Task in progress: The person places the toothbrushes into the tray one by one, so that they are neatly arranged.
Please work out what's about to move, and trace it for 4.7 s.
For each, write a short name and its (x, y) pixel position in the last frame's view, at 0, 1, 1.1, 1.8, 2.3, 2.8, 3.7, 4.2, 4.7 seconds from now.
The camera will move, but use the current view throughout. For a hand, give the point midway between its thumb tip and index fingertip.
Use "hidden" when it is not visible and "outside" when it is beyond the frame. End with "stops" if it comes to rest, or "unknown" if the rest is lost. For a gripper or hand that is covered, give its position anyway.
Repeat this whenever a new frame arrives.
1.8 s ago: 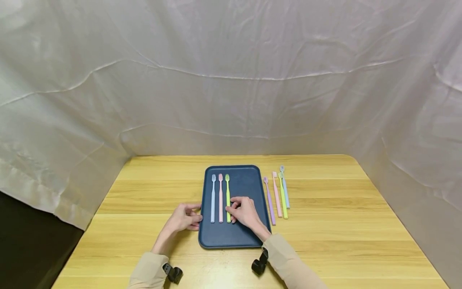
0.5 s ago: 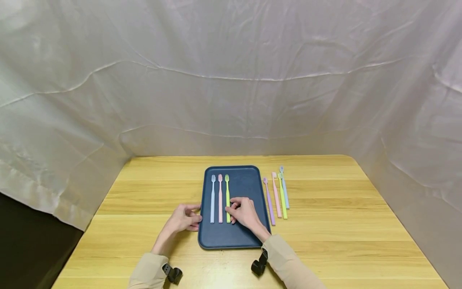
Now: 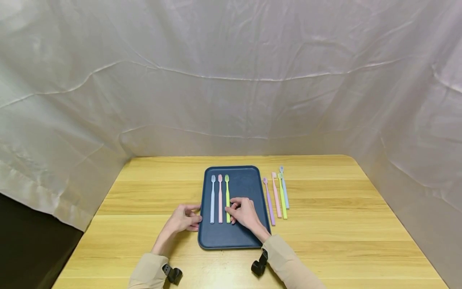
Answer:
right hand: (228, 204) (236, 202) (239, 201) (266, 193) (283, 189) (288, 189) (288, 190) (289, 193) (290, 197)

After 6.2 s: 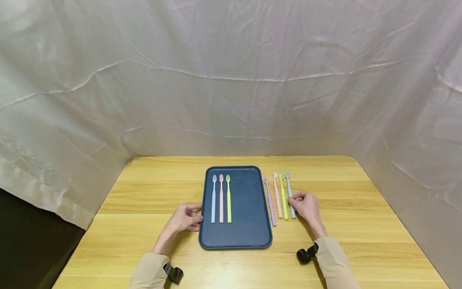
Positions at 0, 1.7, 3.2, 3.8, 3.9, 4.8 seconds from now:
light blue toothbrush: (290, 195) hidden (257, 194) (248, 197) (247, 197) (241, 198)

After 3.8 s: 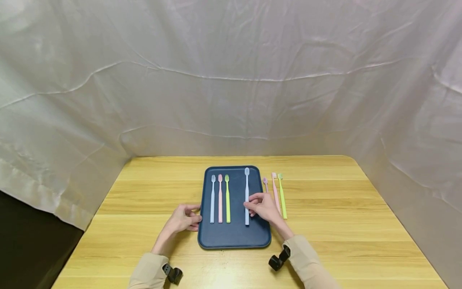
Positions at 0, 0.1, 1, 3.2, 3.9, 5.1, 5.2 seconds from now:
light blue toothbrush: (247, 197) (245, 197) (240, 198) (235, 200) stops
right hand: (247, 203) (246, 203) (240, 204) (236, 203) stops

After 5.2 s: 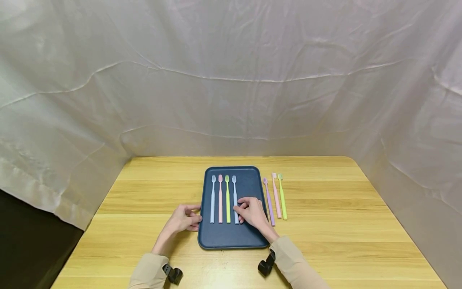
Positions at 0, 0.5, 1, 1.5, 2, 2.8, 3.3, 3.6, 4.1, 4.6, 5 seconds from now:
right hand: (236, 204) (236, 204) (236, 204) (236, 204) (238, 204) (268, 201) (285, 197) (286, 198) stops

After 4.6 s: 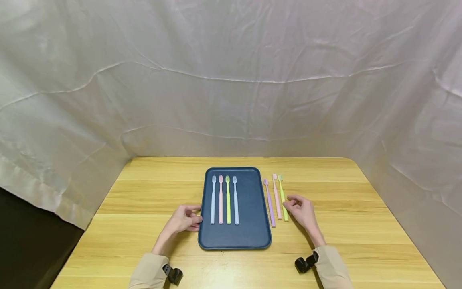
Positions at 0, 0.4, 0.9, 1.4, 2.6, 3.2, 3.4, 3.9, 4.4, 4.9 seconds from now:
lime green toothbrush: (283, 197) (284, 200) (284, 200) (285, 201) (286, 199) (287, 197) (286, 196) (282, 193) (274, 195) (266, 197)
right hand: (287, 200) (287, 202) (286, 202) (286, 204) (288, 203) (287, 201) (287, 200) (283, 198) (274, 201) (265, 202)

